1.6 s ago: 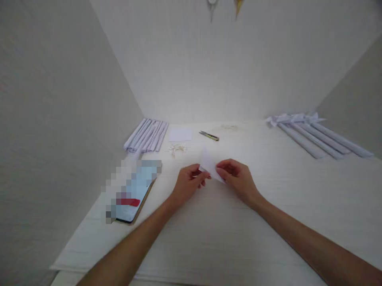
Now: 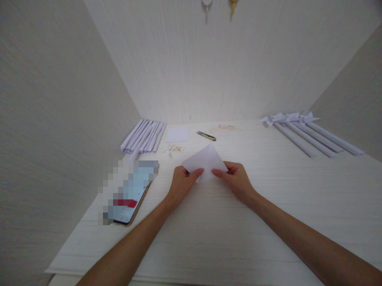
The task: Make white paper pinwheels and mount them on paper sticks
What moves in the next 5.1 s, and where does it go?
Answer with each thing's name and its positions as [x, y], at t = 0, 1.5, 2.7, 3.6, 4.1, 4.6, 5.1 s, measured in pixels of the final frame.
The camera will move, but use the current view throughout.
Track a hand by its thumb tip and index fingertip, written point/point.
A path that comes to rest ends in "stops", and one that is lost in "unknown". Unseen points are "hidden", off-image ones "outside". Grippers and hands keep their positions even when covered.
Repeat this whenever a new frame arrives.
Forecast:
white paper square being folded: [205, 162] [199, 171] [205, 170] [210, 168] [211, 171] stops
left hand: [205, 170]/[204, 168] [182, 154]/[186, 160] [204, 169]/[202, 171] [212, 174]/[208, 180] [214, 179]/[211, 187] [215, 178]/[215, 181] [210, 171]/[208, 176]
right hand: [213, 171]/[211, 172] [215, 176]/[224, 183] [207, 187]/[208, 187] [212, 179]/[215, 178] [211, 177]/[216, 181] [209, 173]/[213, 176] [207, 175]/[213, 173]

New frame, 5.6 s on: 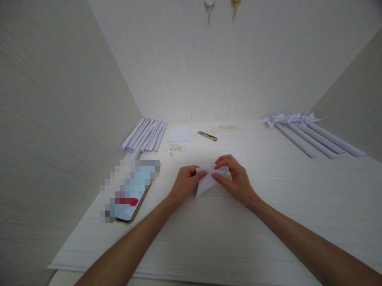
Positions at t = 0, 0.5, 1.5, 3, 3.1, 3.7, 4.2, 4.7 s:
right hand: [214, 174]/[216, 171] [213, 172]/[214, 175] [216, 165]/[218, 167] [216, 165]/[216, 167] [219, 163]/[217, 161] [218, 163]/[220, 164] stops

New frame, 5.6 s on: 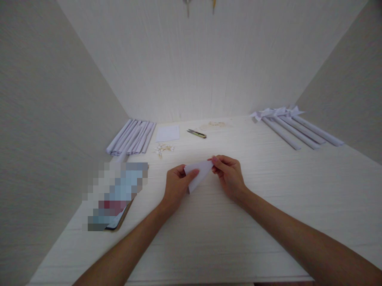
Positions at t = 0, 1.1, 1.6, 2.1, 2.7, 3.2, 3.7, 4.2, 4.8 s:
left hand: [199, 170]/[196, 174] [198, 172]/[199, 170] [197, 167]/[197, 167] [198, 168]/[197, 167] [198, 168]/[198, 167] [202, 171]/[202, 168] [183, 158]/[189, 158] [181, 158]/[189, 158] [180, 156]/[187, 158]
right hand: [211, 158]/[211, 164] [200, 170]/[204, 168] [211, 158]/[212, 156] [212, 157]/[214, 159] [216, 155]/[215, 159] [215, 155]/[209, 158] [215, 154]/[210, 156] [216, 152]/[207, 156] [215, 152]/[206, 157]

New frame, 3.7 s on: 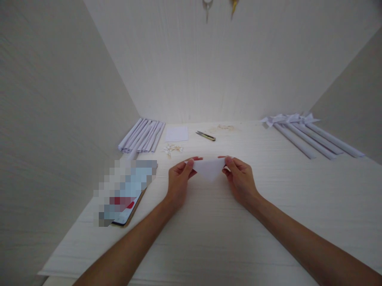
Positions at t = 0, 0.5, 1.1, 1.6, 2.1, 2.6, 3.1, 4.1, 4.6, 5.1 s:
white paper square being folded: [209, 168] [211, 170] [209, 169] [209, 170] [211, 171] [214, 185] [215, 187] [211, 198] [217, 185] [219, 179]
left hand: [193, 159]/[198, 159] [192, 159]/[199, 160] [190, 157]/[197, 159] [190, 158]/[198, 160] [195, 160]/[201, 163] [213, 178]/[213, 183] [213, 177]/[212, 185] [214, 178]/[211, 188] [214, 178]/[210, 185] [209, 174]/[201, 184]
right hand: [226, 157]/[220, 159] [227, 156]/[217, 159] [227, 155]/[216, 159] [226, 156]/[217, 160] [226, 155]/[218, 161] [218, 163]/[213, 173] [211, 172]/[214, 176] [211, 174]/[213, 179] [221, 162]/[222, 170] [227, 158]/[227, 165]

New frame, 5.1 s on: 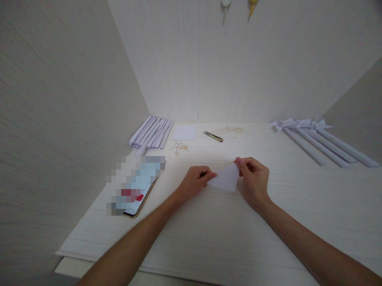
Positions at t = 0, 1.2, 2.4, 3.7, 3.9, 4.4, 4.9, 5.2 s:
white paper square being folded: [226, 179] [209, 160] [196, 157] [193, 152] stops
small metal thread snips: [214, 137] [214, 137] [212, 136] [226, 159] [229, 159] [226, 159] [209, 164] [209, 164]
left hand: [216, 173]/[208, 183] [213, 165]/[211, 167] [205, 162]/[208, 165] [200, 159]/[201, 164] [200, 158]/[201, 166] [201, 158]/[201, 166] [201, 157]/[205, 158] [202, 157]/[205, 159]
right hand: [235, 159]/[234, 166] [228, 162]/[226, 164] [219, 139]/[219, 141] [223, 173]/[217, 158] [224, 174]/[217, 157] [226, 155]/[215, 160] [210, 166]/[207, 174] [210, 166]/[212, 176]

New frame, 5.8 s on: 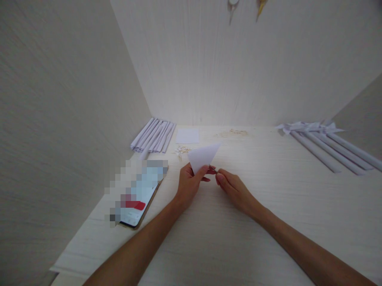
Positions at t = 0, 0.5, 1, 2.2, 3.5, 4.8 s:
white paper square being folded: [202, 156] [202, 157] [204, 157] [204, 156] [205, 157] [215, 167]
small metal thread snips: [217, 172] [217, 172] [217, 172] [215, 173] [216, 173] [241, 160]
left hand: [208, 164]/[212, 167] [208, 165]/[212, 166] [209, 165]/[212, 166] [204, 162]/[202, 162] [205, 163]/[202, 163] [205, 161]/[217, 167]
right hand: [217, 173]/[221, 185] [217, 173]/[221, 185] [217, 173]/[222, 186] [217, 174]/[222, 187] [216, 174]/[223, 187] [230, 161]/[233, 169]

